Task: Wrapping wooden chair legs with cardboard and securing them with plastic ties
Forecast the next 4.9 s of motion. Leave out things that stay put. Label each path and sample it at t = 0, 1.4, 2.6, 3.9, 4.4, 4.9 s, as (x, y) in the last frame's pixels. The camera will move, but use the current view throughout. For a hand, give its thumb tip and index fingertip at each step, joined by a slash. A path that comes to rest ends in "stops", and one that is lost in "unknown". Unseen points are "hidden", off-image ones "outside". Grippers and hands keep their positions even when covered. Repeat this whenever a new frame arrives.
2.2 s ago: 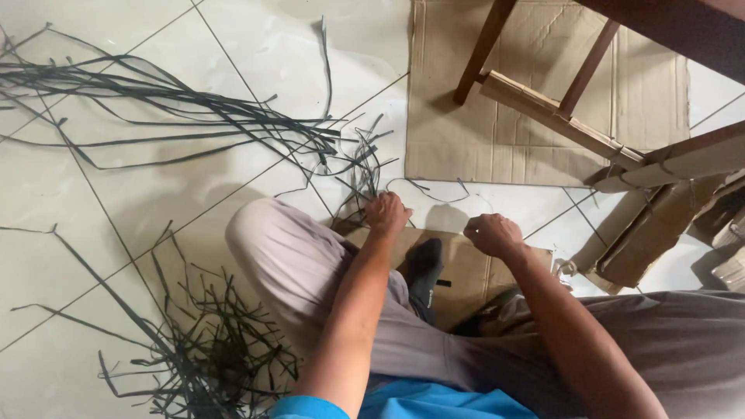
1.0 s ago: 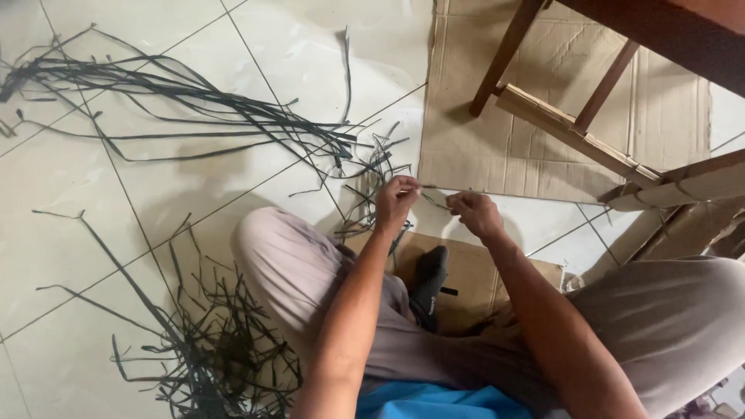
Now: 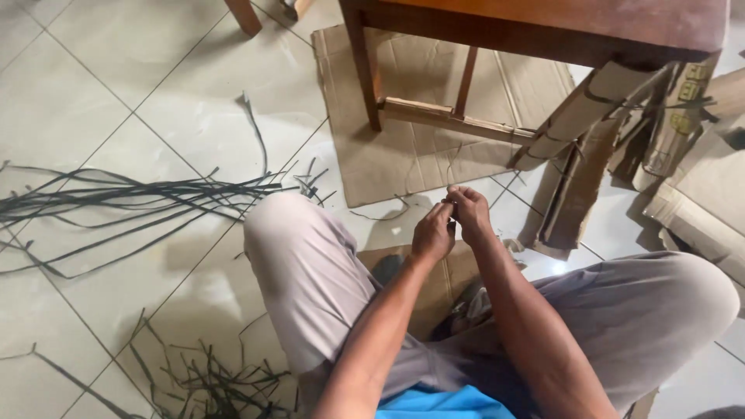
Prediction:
short black plastic tie: (451, 192) (475, 143) (472, 124) (483, 116) stops
left hand: (451, 224)/(456, 215) (475, 90)/(476, 96) (475, 104)/(474, 109) (478, 115)/(481, 118) (479, 111)/(483, 111) (482, 116)/(481, 115)
right hand: (449, 188)/(449, 192) (479, 140)/(476, 141) (465, 134)/(469, 137) (491, 109)/(496, 106) (487, 116)/(483, 115) (488, 114)/(486, 112)

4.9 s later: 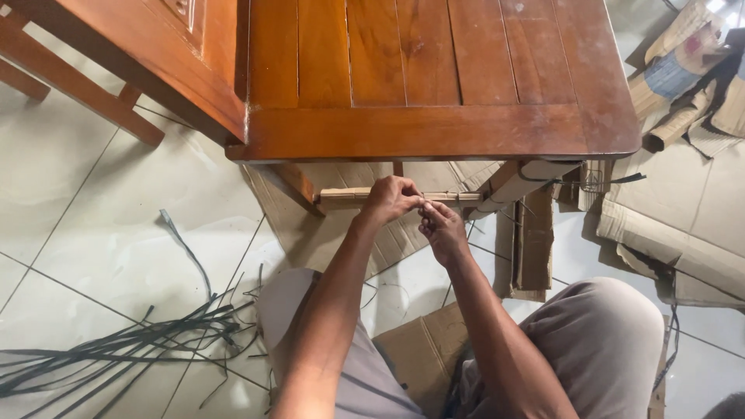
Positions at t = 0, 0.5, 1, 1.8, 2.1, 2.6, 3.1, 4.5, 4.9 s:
left hand: (421, 202)/(420, 200) (412, 188)/(409, 190) (410, 186)/(410, 190) (417, 186)/(413, 187) (412, 191)/(409, 192) (409, 190)/(415, 185) (410, 195)/(412, 193) stops
right hand: (426, 204)/(424, 200) (420, 218)/(418, 213) (421, 225)/(415, 215) (418, 220)/(416, 207) (421, 206)/(421, 191) (412, 196)/(413, 190) stops

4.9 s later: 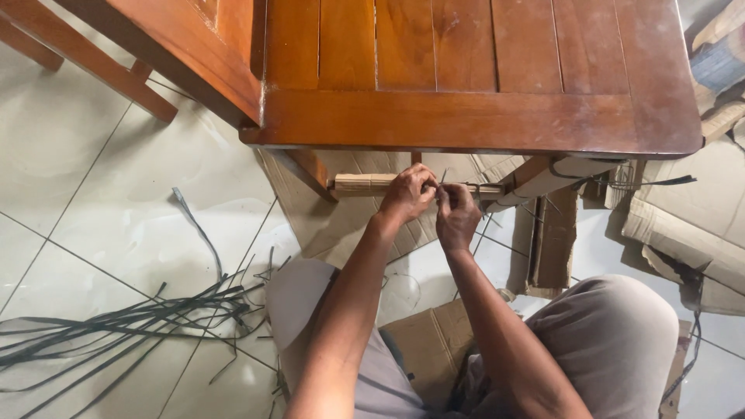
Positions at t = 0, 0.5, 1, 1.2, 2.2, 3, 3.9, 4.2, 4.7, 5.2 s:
left hand: (431, 190)/(433, 191) (431, 190)/(433, 189) (430, 188)/(431, 187) (429, 188)/(432, 189) (434, 192)/(430, 191) (433, 192)/(433, 191) (431, 191)/(432, 190) (432, 192)/(433, 191) (427, 191)/(430, 189) (421, 181)/(424, 178)
right hand: (441, 189)/(441, 186) (435, 193)/(437, 186) (438, 193)/(436, 187) (435, 195)/(435, 188) (441, 195)/(439, 188) (439, 196)/(439, 191) (439, 203)/(439, 208) (441, 203)/(441, 207) (439, 204)/(441, 206) (441, 210)/(442, 214)

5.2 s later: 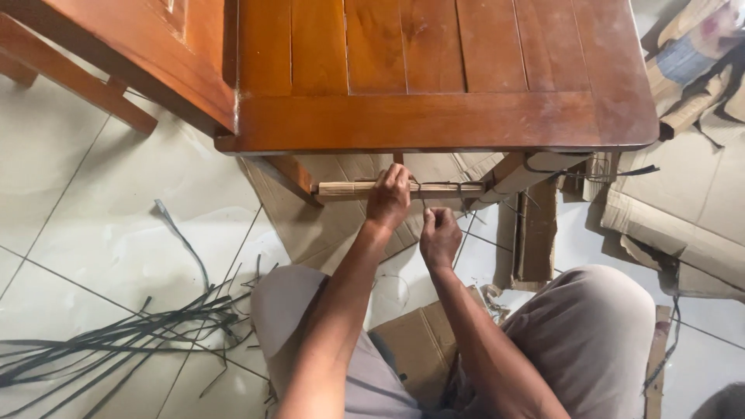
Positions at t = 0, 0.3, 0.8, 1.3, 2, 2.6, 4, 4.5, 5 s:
left hand: (406, 183)/(409, 180) (413, 192)/(417, 182) (413, 183)/(413, 184) (417, 193)/(415, 192) stops
right hand: (427, 210)/(428, 215) (430, 209)/(429, 208) (427, 215)/(420, 207) (425, 200)/(422, 188) (421, 192)/(420, 191) (420, 191)/(419, 190) (423, 197)/(421, 191) (422, 200)/(423, 197) (423, 213)/(421, 213)

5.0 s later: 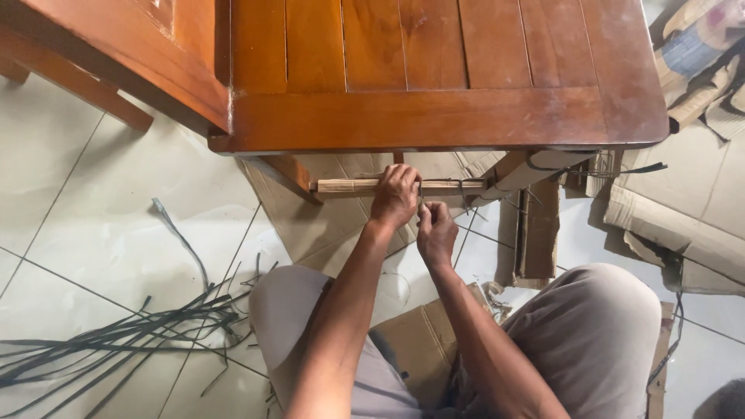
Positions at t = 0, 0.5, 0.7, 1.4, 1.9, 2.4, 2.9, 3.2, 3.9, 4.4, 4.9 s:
wooden chair: (406, 62) (406, 62) (406, 62) (406, 62) (406, 62) (406, 62) (406, 62) (415, 50) (379, 27) stops
short black plastic tie: (420, 193) (418, 191) (419, 174) stops
left hand: (416, 185)/(419, 183) (414, 181)/(419, 177) (395, 172)/(396, 152) (388, 186)/(388, 171) (370, 181)/(364, 173) (298, 148)/(270, 134) (317, 176)/(295, 170) (335, 199)/(300, 181) (289, 232)/(276, 209) (253, 289)/(250, 273) (254, 317)/(250, 314)
right hand: (424, 208)/(422, 209) (419, 227)/(417, 230) (410, 246)/(409, 249) (417, 270)/(416, 268) (520, 178)/(548, 173) (532, 159)/(563, 173) (550, 140)/(577, 142) (555, 129)/(576, 136) (430, 194)/(436, 190) (326, 291)/(330, 282) (325, 299)/(329, 289)

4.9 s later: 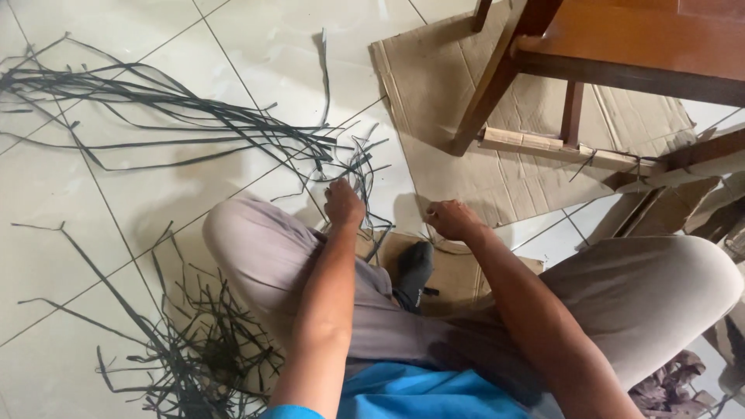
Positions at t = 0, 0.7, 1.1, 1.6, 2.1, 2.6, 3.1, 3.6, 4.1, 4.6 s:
short black plastic tie: hidden (359, 180) (380, 178) (425, 168) (460, 195) (514, 206) (550, 204) (534, 200) (515, 178) (518, 145)
left hand: (351, 193)/(347, 189) (360, 179)/(352, 176) (380, 168)/(377, 161) (430, 179)/(428, 176) (467, 181)/(463, 180) (520, 202)/(515, 200) (548, 176)/(551, 165) (519, 135)/(527, 133) (507, 140)/(519, 129) (507, 147)/(517, 129)
right hand: (428, 219)/(430, 215) (429, 221)/(430, 217) (434, 210)/(432, 206) (434, 189)/(432, 183) (455, 207)/(456, 207) (508, 209)/(507, 210) (543, 212)/(541, 215) (536, 189)/(534, 194) (539, 146)/(539, 142) (531, 140)/(529, 141)

